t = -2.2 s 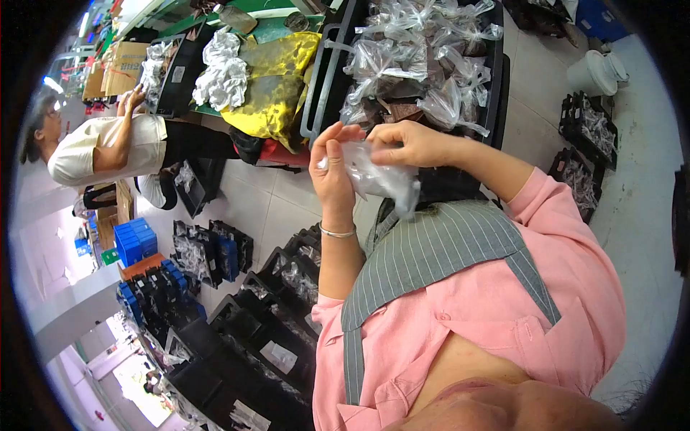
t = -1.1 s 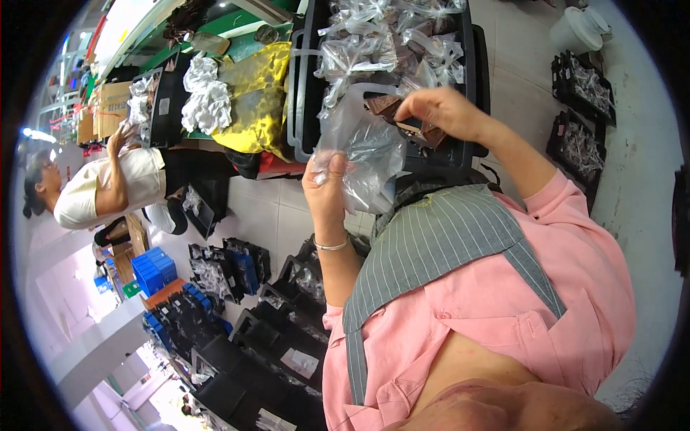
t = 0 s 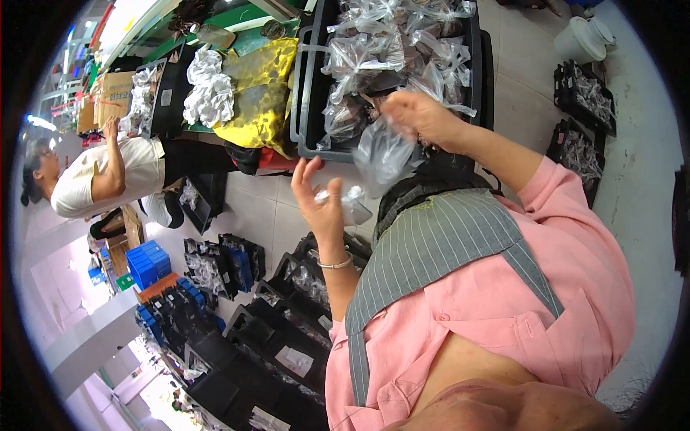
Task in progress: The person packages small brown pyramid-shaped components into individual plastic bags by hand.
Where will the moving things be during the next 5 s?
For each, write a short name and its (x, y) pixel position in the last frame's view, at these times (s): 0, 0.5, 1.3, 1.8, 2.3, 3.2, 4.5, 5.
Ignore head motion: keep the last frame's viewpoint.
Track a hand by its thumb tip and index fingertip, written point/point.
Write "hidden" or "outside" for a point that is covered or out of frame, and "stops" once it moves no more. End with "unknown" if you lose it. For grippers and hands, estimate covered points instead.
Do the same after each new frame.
bundle of empty plastic bags: (347, 205) (347, 201) (387, 191) (368, 192) (351, 191) (355, 159) (368, 161) (389, 170)
clear plastic bag: (385, 153) (345, 161) (370, 151) (355, 148) (356, 161) (392, 122) (381, 116) (391, 131)
brown pyramid component: hidden (374, 115) (372, 121) (353, 127) (338, 147) (376, 123) (375, 125) hidden
left hand: (341, 177)/(317, 163) (337, 171)/(332, 173) (357, 146)/(354, 144) (330, 149)/(334, 140) (325, 148)/(328, 135) (372, 118)/(356, 101) (351, 130)/(349, 132) (384, 142)/(376, 126)
right hand: (393, 97)/(398, 116) (397, 127)/(370, 109) (385, 146)/(364, 98) (373, 145)/(348, 109) (365, 124)/(361, 116) (418, 93)/(421, 92) (378, 134)/(360, 115) (386, 134)/(393, 142)

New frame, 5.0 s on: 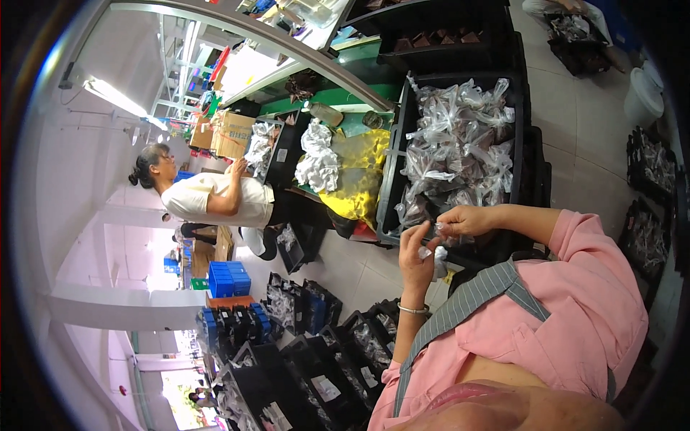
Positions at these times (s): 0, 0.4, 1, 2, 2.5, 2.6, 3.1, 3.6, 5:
bundle of empty plastic bags: (436, 260) (445, 254) (446, 251) (422, 252) (413, 244) (417, 238) (425, 218) (419, 223) (375, 269)
clear plastic bag: (434, 232) (442, 230) (452, 227) (441, 223) (452, 213) stops
left hand: (436, 237)/(429, 225) (443, 238)/(438, 236) (449, 229)/(446, 222) (411, 223)/(411, 219) (369, 234)/(380, 220) (373, 233)/(381, 216) (397, 240)/(400, 211) (403, 222)/(406, 200) (353, 251)/(363, 247)
right hand: (439, 231)/(445, 237) (438, 223)/(443, 232) (457, 232)/(453, 230) (472, 231)/(471, 229) (428, 246)/(424, 236) (431, 217)/(427, 223) (436, 184)/(434, 191) (435, 224)/(432, 208) (475, 175)/(466, 171)

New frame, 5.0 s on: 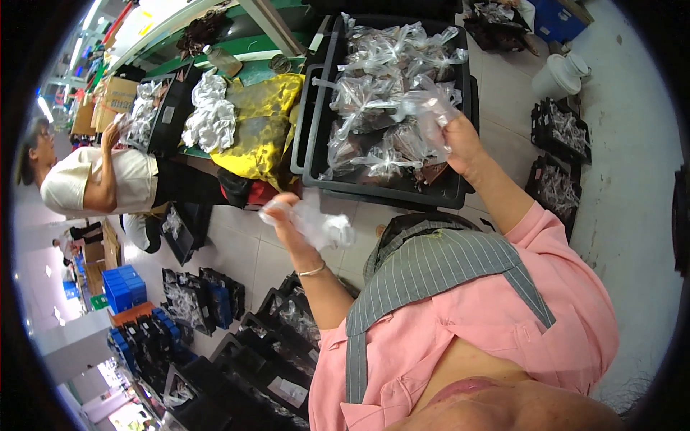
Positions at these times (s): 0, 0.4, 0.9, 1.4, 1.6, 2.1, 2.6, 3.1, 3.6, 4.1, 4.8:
bundle of empty plastic bags: (313, 224) (377, 222) (353, 202) (347, 199) (356, 203) (366, 206) (402, 213) (440, 199) (458, 200) (453, 221) (414, 220)
clear plastic bag: (433, 116) (371, 148) (356, 153) (352, 155) (375, 151) (380, 195) (412, 193) (452, 164) (459, 167) (419, 200) (408, 169)
left hand: (281, 203)/(290, 198) (392, 215)/(392, 204) (352, 176)/(329, 160) (330, 172)/(332, 165) (345, 170)/(343, 161) (340, 174)/(342, 167) (401, 190)/(404, 172) (429, 159)/(432, 169) (429, 177)/(429, 174) (425, 206)/(427, 203) (371, 203)/(377, 211)
right hand: (432, 104)/(421, 100) (381, 129)/(366, 128) (355, 143)/(343, 141) (368, 145)/(348, 149) (392, 129)/(374, 128) (373, 203)/(369, 195) (424, 182)/(418, 172) (472, 139)/(470, 132) (470, 142)/(471, 131) (440, 203)/(427, 193) (438, 120)/(432, 127)

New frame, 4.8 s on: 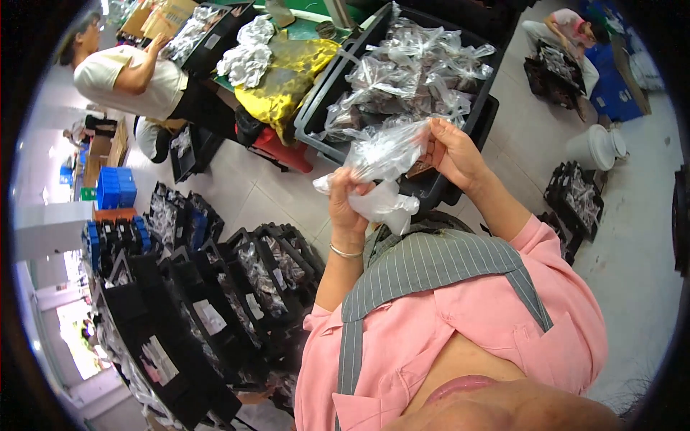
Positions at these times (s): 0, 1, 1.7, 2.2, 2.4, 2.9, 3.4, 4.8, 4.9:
bundle of empty plastic bags: (377, 203) (343, 244) (406, 215) (375, 226) (372, 217) (361, 196) (372, 211) (334, 147) (337, 137)
clear plastic bag: (388, 153) (353, 196) (392, 163) (356, 188) (358, 186) (370, 176) (383, 182) (383, 150) (386, 145)
brown pyramid component: hidden (403, 173) (436, 124) (366, 172) (367, 178) (377, 172) (383, 177) (382, 162) (389, 156)
left hand: (343, 170)/(347, 181) (328, 216)/(325, 219) (366, 183)/(380, 175) (353, 193)/(350, 183) (344, 184)/(343, 171) (381, 187)/(363, 171) (379, 190)/(371, 175) (334, 135)/(329, 130) (344, 128)/(341, 118)
right hand: (435, 120)/(428, 124) (415, 169)/(401, 165) (463, 129)/(431, 101) (379, 188)/(360, 153) (385, 194)/(354, 173) (391, 187)/(358, 157) (398, 150)/(379, 157) (445, 150)/(446, 148) (443, 147)/(443, 144)

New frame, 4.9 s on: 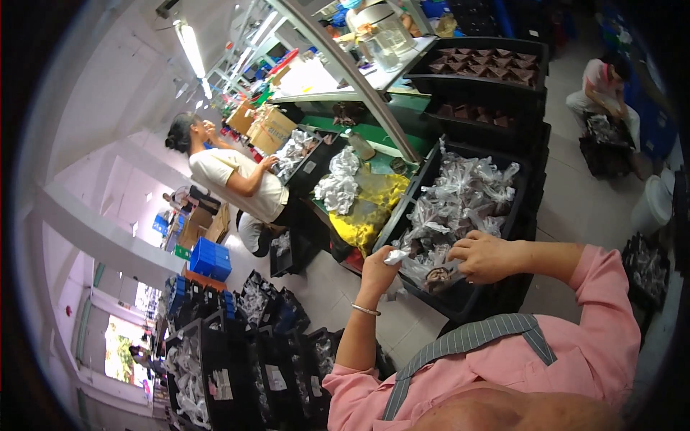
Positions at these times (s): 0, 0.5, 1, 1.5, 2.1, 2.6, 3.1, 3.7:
bundle of empty plastic bags: (395, 265) (448, 269) (430, 288) (438, 295) (433, 303) (428, 296) (406, 317) (407, 340)
clear plastic bag: (434, 269) (435, 255) (437, 280) (448, 282) (435, 279) (442, 274) (442, 276) (452, 289)
brown pyramid component: (438, 278) hidden hidden hidden hidden hidden (454, 279) (454, 284)
left hand: (400, 259)/(397, 251) (442, 263)/(442, 254) (432, 283)/(431, 277) (450, 295)/(442, 258) (426, 274)/(430, 277) (413, 278)/(411, 270) (396, 296)/(395, 292) (395, 321)/(394, 316)
right hand: (472, 268)/(472, 265) (445, 278)/(434, 246) (430, 272)/(445, 281) (454, 285)/(451, 288) (438, 280)/(438, 277) (475, 288)/(475, 283) (508, 218)/(516, 200) (467, 295)/(460, 290)

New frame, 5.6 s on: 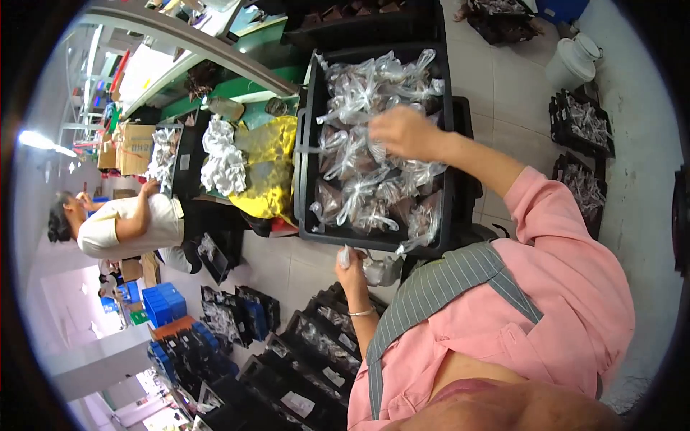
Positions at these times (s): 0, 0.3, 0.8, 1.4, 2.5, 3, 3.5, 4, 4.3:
bundle of empty plastic bags: (374, 268) (387, 268) (384, 264) (344, 273) (306, 191) (336, 171) (366, 186) (287, 251) (164, 224)
clear plastic bag: (423, 222) (423, 222) (418, 223) (406, 252) (362, 231) (363, 215) (396, 238) hidden hidden
brown pyramid component: (425, 218) (425, 218) (421, 220) (409, 249) (364, 234) (362, 215) (395, 237) hidden hidden
black crate of bagged components: (377, 149) (379, 146) (379, 143) (387, 159) (475, 190) (486, 227) (514, 221) (421, 152) (421, 152)
left hand: (352, 248)/(354, 247) (360, 244)/(365, 247) (356, 244)/(358, 242) (347, 256)/(346, 250) (337, 165)/(334, 153) (378, 154)/(376, 134) (403, 167)/(407, 160) (322, 212)/(325, 206) (164, 148)/(174, 159)
right hand: (388, 151)/(370, 136) (384, 117)/(380, 92) (417, 48)/(412, 43) (430, 71)/(428, 62) (543, 227)/(548, 221) (520, 329)/(532, 325) (541, 380)/(563, 378) (446, 294)/(469, 266) (191, 223)/(203, 217)

